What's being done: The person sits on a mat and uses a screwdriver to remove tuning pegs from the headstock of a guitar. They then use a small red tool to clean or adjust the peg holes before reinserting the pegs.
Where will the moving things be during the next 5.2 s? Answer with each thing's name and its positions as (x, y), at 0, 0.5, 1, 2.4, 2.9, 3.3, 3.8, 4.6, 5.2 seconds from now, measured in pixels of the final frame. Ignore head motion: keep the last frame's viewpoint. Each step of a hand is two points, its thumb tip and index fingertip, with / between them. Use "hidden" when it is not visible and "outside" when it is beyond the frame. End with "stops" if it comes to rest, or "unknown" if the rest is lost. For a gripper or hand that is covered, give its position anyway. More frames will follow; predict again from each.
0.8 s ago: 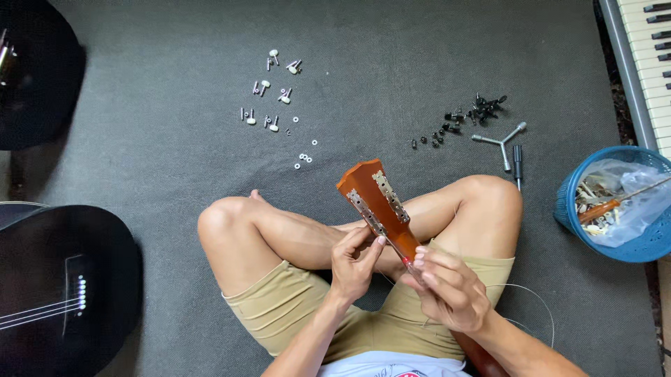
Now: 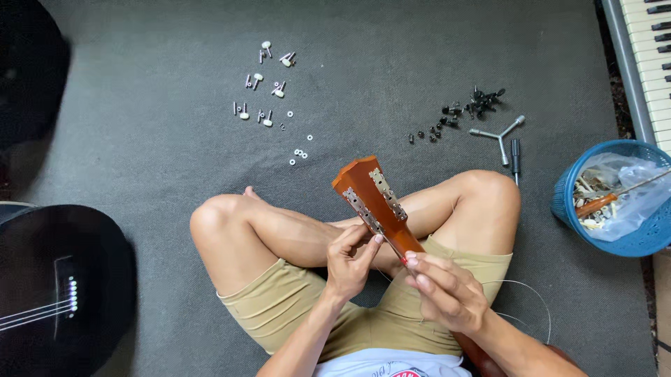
right hand: (412, 278)/(422, 279) (416, 277)/(415, 274) (405, 270)/(420, 268) (420, 274)/(413, 271) (416, 284)/(414, 277) (426, 277)/(415, 274) (411, 283)/(411, 279) (408, 284)/(414, 281) (405, 292)/(418, 286)

